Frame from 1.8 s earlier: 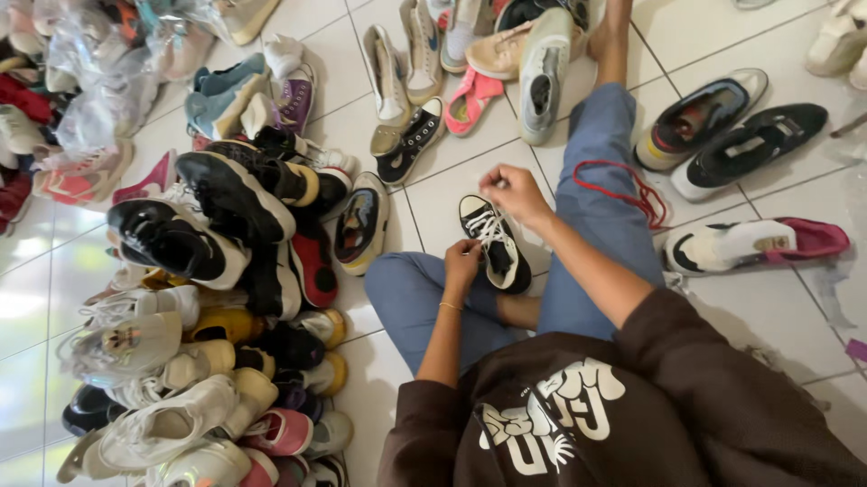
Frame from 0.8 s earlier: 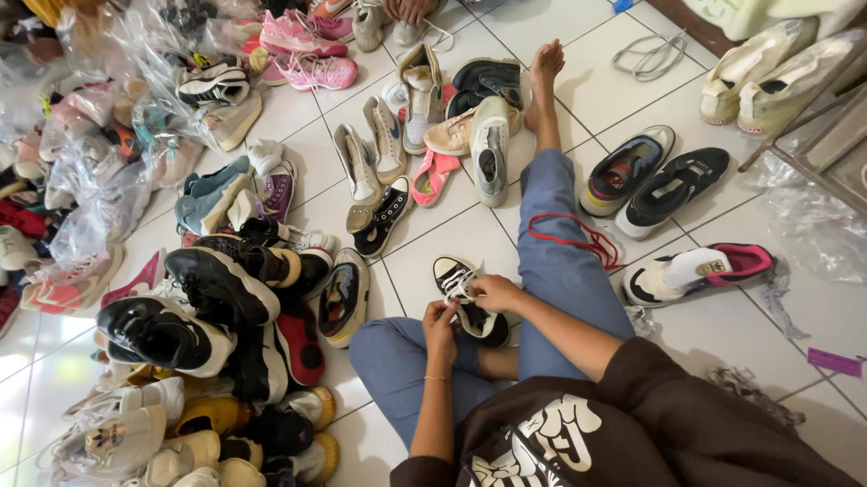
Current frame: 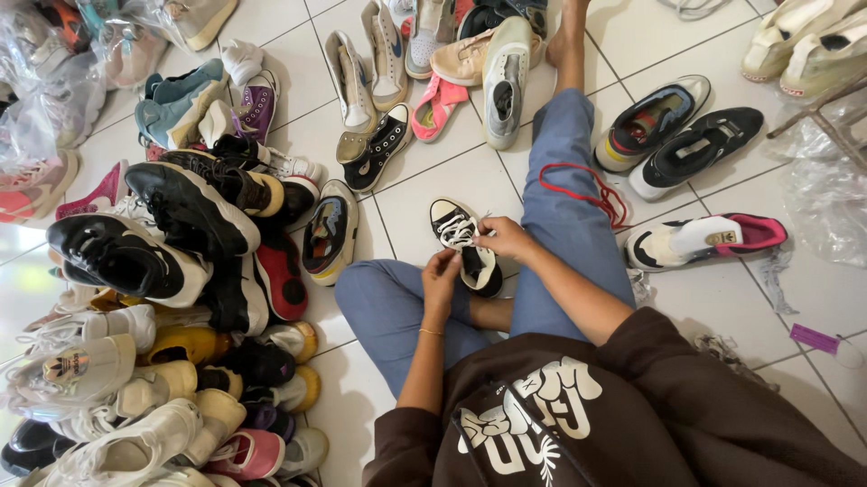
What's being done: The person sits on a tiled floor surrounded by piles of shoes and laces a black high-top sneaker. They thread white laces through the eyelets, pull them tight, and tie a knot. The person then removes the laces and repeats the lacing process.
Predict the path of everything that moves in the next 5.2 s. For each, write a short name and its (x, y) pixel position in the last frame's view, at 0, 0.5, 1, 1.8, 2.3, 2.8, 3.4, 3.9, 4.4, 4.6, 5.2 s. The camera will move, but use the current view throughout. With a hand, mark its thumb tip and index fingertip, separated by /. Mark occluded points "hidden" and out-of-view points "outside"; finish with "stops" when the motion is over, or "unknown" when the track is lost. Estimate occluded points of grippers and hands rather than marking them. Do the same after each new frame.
left hand: (460, 255)/(454, 249) (475, 273)/(441, 245) (465, 245)/(462, 243) (485, 275)/(459, 259) (450, 269)/(453, 261) (471, 270)/(463, 258) (481, 274)/(479, 272) (485, 282)/(471, 249) (469, 270)/(466, 253) (469, 268)/(466, 254) (475, 272)/(475, 259)
right hand: (474, 239)/(477, 235) (475, 240)/(477, 237) (475, 237)/(479, 236) (469, 246)/(471, 235) (508, 179)/(510, 179) (474, 239)/(473, 232) (486, 249)/(485, 241) (487, 251)/(480, 243) (480, 251)/(483, 247) (481, 254)/(485, 252) (465, 251)/(475, 255)

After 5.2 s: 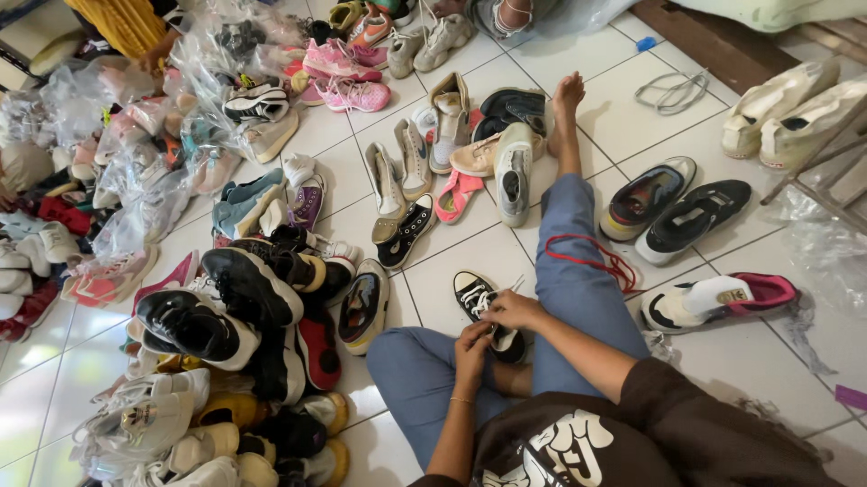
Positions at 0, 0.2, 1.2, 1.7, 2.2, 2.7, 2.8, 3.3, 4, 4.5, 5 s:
left hand: (492, 334)/(491, 323) (488, 336)/(492, 329) (483, 326)/(482, 327) (474, 322)/(476, 323) (479, 321)/(480, 324) (480, 322)/(479, 322) (474, 320)/(474, 322) (484, 325)/(480, 326) (484, 333)/(482, 330) stops
right hand: (481, 314)/(491, 319) (491, 319)/(489, 316) (493, 326)/(490, 324) (492, 324)/(489, 318) (491, 327)/(490, 321) (489, 329)/(488, 323) (488, 326)/(487, 320) (489, 327)/(490, 321) (495, 331)/(494, 323) (504, 341)/(517, 338) (535, 357)/(536, 350)

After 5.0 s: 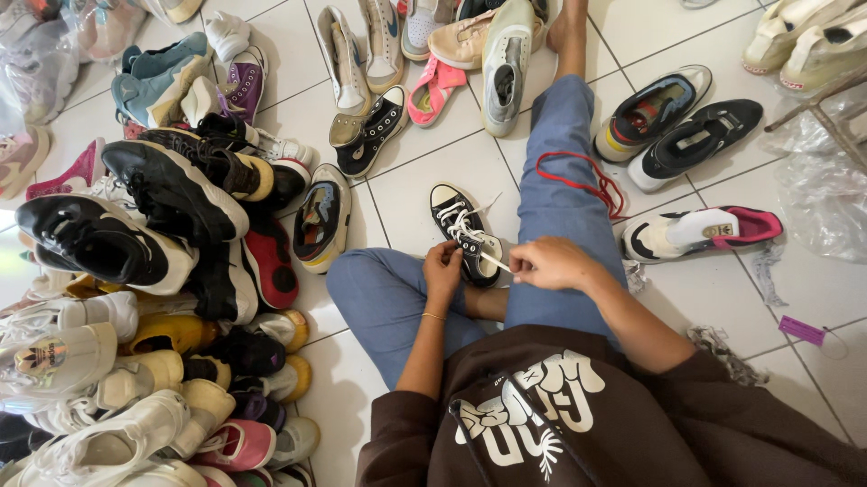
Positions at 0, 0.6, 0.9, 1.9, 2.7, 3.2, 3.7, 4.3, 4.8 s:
left hand: (458, 250)/(455, 243) (487, 264)/(464, 240) (455, 263)/(447, 243) (480, 273)/(483, 258) (459, 269)/(453, 251) (471, 270)/(476, 251) (491, 275)/(489, 264) (475, 264)/(459, 252) (450, 263)/(448, 245)
right hand: (517, 280)/(517, 273) (524, 292)/(523, 292) (535, 293)/(526, 290) (455, 230)/(449, 223) (478, 276)/(486, 268) (495, 314)/(499, 310) (466, 227)/(473, 224) (451, 211)/(451, 210) (467, 246)/(471, 247)

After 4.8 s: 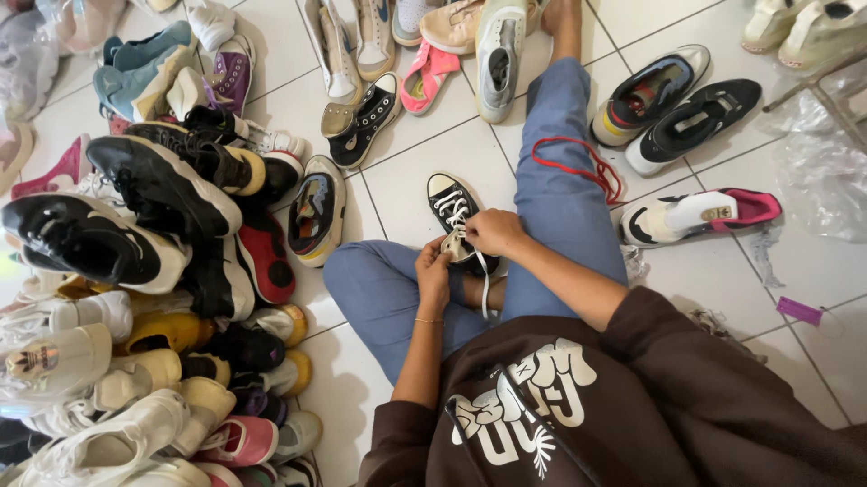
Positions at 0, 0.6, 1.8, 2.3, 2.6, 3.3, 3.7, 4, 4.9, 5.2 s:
white shoelace: (459, 226) (458, 220) (454, 229) (459, 230) (463, 223) (457, 222) (458, 223) (458, 221) (468, 224) (476, 222)
left hand: (449, 254)/(446, 236) (443, 238)/(448, 231) (400, 251)/(389, 246) (477, 238)/(475, 214) (485, 231)/(486, 220) (464, 244)/(459, 252) (473, 242)/(466, 249) (465, 245)/(464, 248) (462, 254)/(440, 225) (462, 253)/(451, 233)
right hand: (466, 236)/(470, 237) (461, 236)/(460, 236) (484, 246)/(483, 236) (491, 235)/(482, 235) (478, 231)/(481, 222) (480, 230)/(476, 224) (479, 231)/(474, 225) (480, 233)/(475, 226) (524, 185)/(529, 173) (603, 150)/(608, 147)

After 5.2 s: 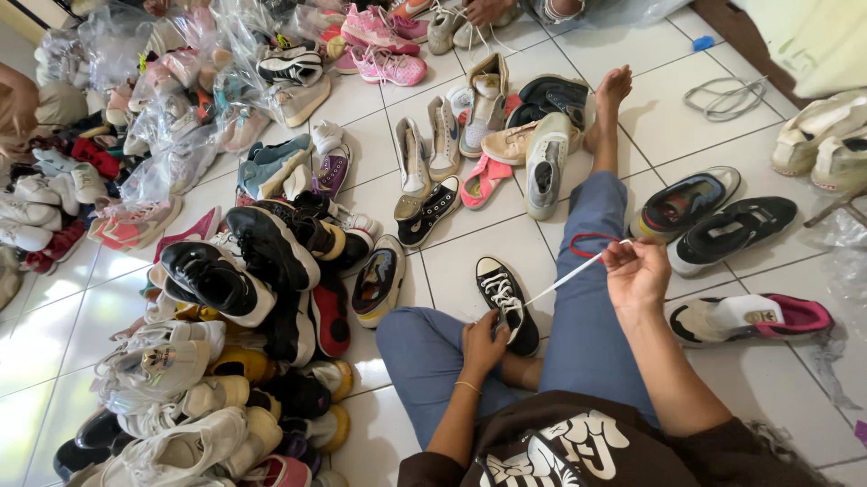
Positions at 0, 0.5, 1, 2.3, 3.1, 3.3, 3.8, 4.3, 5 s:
white shoelace: (522, 298) (505, 300) (505, 299) (506, 299) (517, 299) (517, 301) (510, 297) (505, 305) (504, 301)
left hand: (508, 329)/(499, 310) (502, 327)/(498, 313) (493, 321)/(491, 316) (458, 326)/(465, 319) (526, 362)/(529, 362) (549, 380)/(554, 378) (488, 323)/(491, 318) (479, 311)/(478, 307) (499, 315)/(498, 314)
right hand: (637, 244)/(642, 243) (517, 320)/(513, 306) (523, 315)/(519, 307) (521, 318)/(521, 301) (542, 314)/(540, 309) (547, 331)/(547, 328) (532, 297)/(520, 299) (535, 318)/(533, 316) (522, 318)/(523, 311)

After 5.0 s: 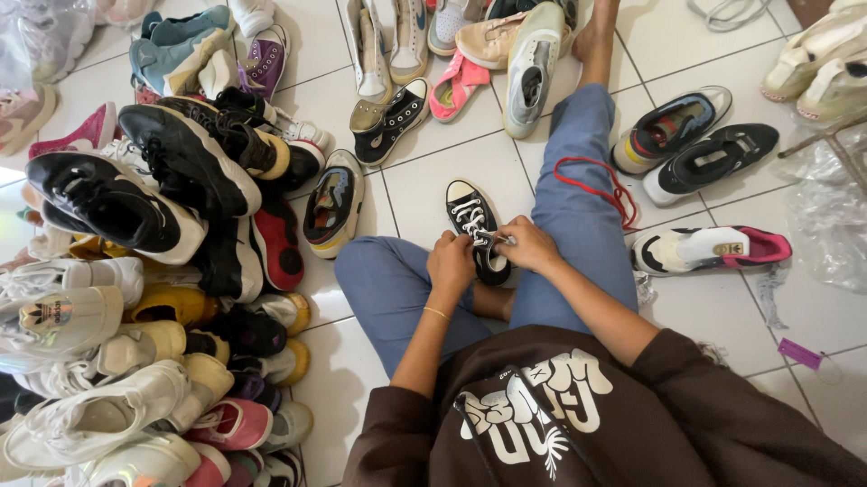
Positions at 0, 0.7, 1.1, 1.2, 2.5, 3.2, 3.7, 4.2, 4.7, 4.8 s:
left hand: (472, 245)/(470, 244) (492, 251)/(484, 244) (472, 254)/(468, 239) (473, 255)/(473, 241) (467, 267)/(480, 257) (443, 253)/(451, 253) (479, 250)/(472, 244) (463, 215)/(444, 196) (476, 253)/(474, 234) (478, 249)/(477, 235)
right hand: (496, 249)/(496, 241) (493, 249)/(494, 245) (525, 235)/(525, 237) (531, 254)/(527, 254) (492, 244)/(494, 235) (547, 232)/(536, 234) (465, 247)/(467, 247) (471, 195)/(471, 169) (491, 243)/(489, 234) (494, 245)/(490, 234)

